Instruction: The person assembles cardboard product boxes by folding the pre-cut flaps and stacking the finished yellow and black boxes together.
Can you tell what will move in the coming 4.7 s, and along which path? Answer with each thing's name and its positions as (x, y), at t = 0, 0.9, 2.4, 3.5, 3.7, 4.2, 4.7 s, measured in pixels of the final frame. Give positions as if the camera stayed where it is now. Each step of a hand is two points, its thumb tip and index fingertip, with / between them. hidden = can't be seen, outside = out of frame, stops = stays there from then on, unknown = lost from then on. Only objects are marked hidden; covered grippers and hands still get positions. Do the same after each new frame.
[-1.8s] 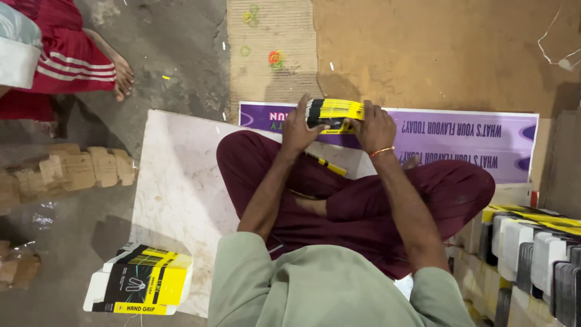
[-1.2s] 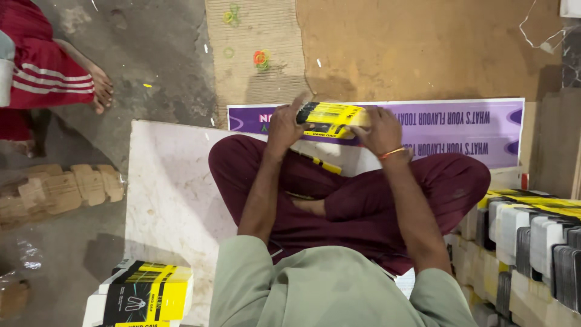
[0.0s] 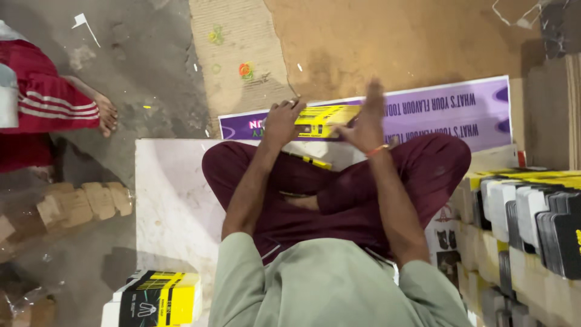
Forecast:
stack of flat yellow and black cartons: (318, 120) (326, 111) (329, 119) (316, 117) (313, 116) (305, 116) (305, 113)
left hand: (308, 131)/(304, 104) (330, 128)/(323, 105) (331, 134)/(319, 108) (310, 110)/(312, 103) (310, 110)/(311, 100) (298, 124)/(291, 103) (343, 175)/(344, 143)
right hand: (332, 131)/(365, 84) (339, 122)/(330, 99) (324, 142)/(320, 76) (339, 128)/(353, 79) (320, 123)/(317, 99) (313, 124)/(315, 103) (315, 123)/(316, 102)

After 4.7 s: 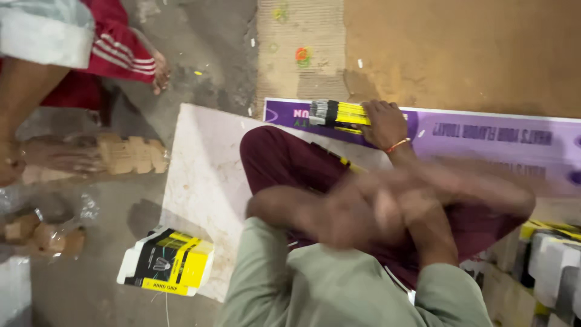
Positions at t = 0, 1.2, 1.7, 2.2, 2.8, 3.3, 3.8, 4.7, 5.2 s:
stack of flat yellow and black cartons: (350, 114) (345, 117) (336, 115) (344, 117) (346, 115) (345, 117) (343, 116) (363, 104) (356, 120)
left hand: (372, 185)/(381, 152) (306, 138)/(283, 96) (292, 142)/(269, 124) (339, 125)/(340, 98) (336, 119)/(322, 92) (342, 127)/(336, 99) (343, 118)/(338, 92) (340, 125)/(335, 99) (340, 132)/(335, 103)
right hand: (357, 127)/(364, 106) (352, 128)/(354, 118) (346, 127)/(359, 112) (351, 126)/(357, 107) (356, 123)/(368, 101) (358, 127)/(370, 108) (361, 120)/(377, 111) (366, 127)/(386, 99) (358, 132)/(357, 117)

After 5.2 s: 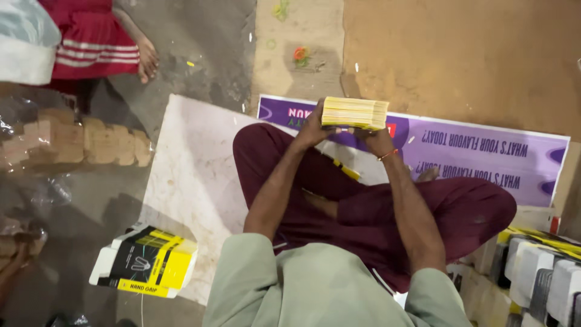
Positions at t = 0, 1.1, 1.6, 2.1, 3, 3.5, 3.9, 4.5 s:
stack of flat yellow and black cartons: (354, 116) (349, 108) (348, 116) (343, 116) (344, 119) (349, 117) (335, 116) (344, 119)
left hand: (338, 128)/(334, 98) (349, 130)/(346, 111) (343, 119)/(350, 102) (337, 126)/(340, 99) (335, 132)/(332, 96) (343, 130)/(336, 98) (326, 131)/(286, 78) (329, 133)/(314, 90)
right hand: (355, 129)/(355, 114) (362, 126)/(372, 107) (403, 115)/(446, 83) (357, 128)/(363, 106) (357, 130)/(364, 110) (362, 130)/(371, 110) (348, 128)/(357, 106) (357, 137)/(375, 103)

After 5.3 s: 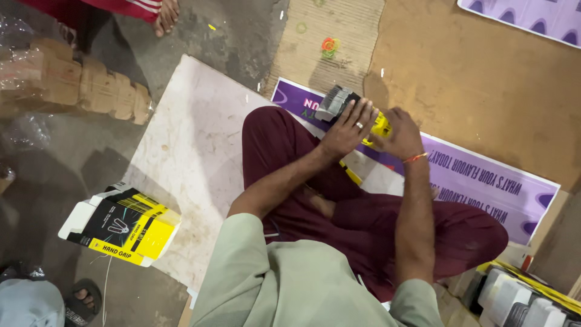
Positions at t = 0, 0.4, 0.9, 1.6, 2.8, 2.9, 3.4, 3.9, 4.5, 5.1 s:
stack of flat yellow and black cartons: (361, 118) (366, 117) (367, 116) (366, 118) (369, 121) (380, 123) (375, 117) (376, 120) (366, 117) (367, 113)
left hand: (364, 129)/(375, 107) (366, 130)/(376, 108) (367, 131)/(377, 110) (367, 132)/(376, 109) (350, 121)/(357, 91) (356, 121)/(359, 86) (354, 118)/(350, 86) (347, 123)/(347, 101) (358, 130)/(365, 101) (367, 124)/(356, 96)
right hand: (372, 136)/(381, 112) (391, 110)/(389, 106) (392, 109)/(390, 109) (386, 115)/(388, 114) (381, 142)/(396, 119) (390, 141)/(411, 121) (386, 130)/(411, 111) (390, 139)/(407, 129) (381, 131)/(401, 113) (378, 125)/(400, 107)

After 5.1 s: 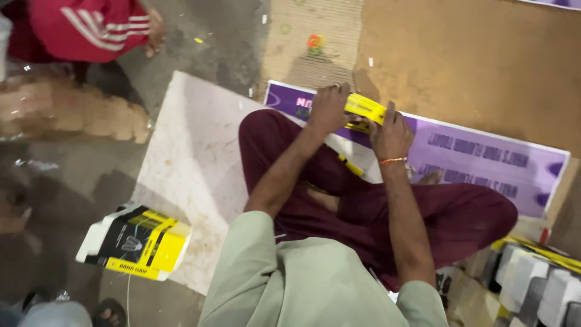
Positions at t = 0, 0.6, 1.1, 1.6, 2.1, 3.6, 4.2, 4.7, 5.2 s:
stack of flat yellow and black cartons: (359, 110) (355, 120) (354, 119) (356, 120) (356, 120) (376, 128) (352, 128) (360, 125) (362, 123)
left hand: (359, 121)/(345, 93) (363, 127)/(357, 87) (360, 129)/(362, 93) (357, 131)/(361, 103) (358, 119)/(367, 91) (363, 136)/(366, 109) (336, 133)/(343, 102) (333, 129)/(335, 100) (335, 127)/(333, 81)
right hand: (371, 121)/(392, 101) (376, 130)/(396, 128) (377, 131)/(423, 108) (373, 134)/(391, 113) (376, 129)/(395, 120) (379, 139)/(396, 119) (364, 143)/(380, 120) (368, 136)/(395, 116) (372, 141)/(407, 106)

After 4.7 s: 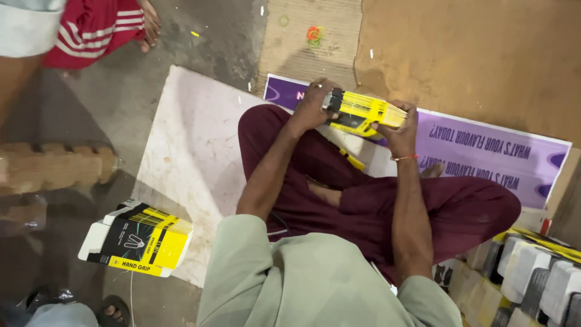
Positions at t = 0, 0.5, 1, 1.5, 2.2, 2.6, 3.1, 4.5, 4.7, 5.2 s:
left hand: (335, 117)/(336, 87) (337, 116)/(334, 67) (335, 123)/(332, 76) (337, 126)/(333, 83) (335, 130)/(325, 75) (339, 129)/(329, 82) (338, 129)/(338, 91) (346, 112)/(346, 82) (344, 118)/(347, 83) (345, 114)/(341, 84)
right hand: (372, 124)/(400, 101) (376, 129)/(411, 91) (377, 130)/(407, 92) (375, 135)/(408, 100) (374, 134)/(394, 114) (377, 134)/(387, 110) (374, 136)/(382, 110) (382, 146)/(416, 99) (380, 144)/(423, 98) (384, 125)/(402, 103)

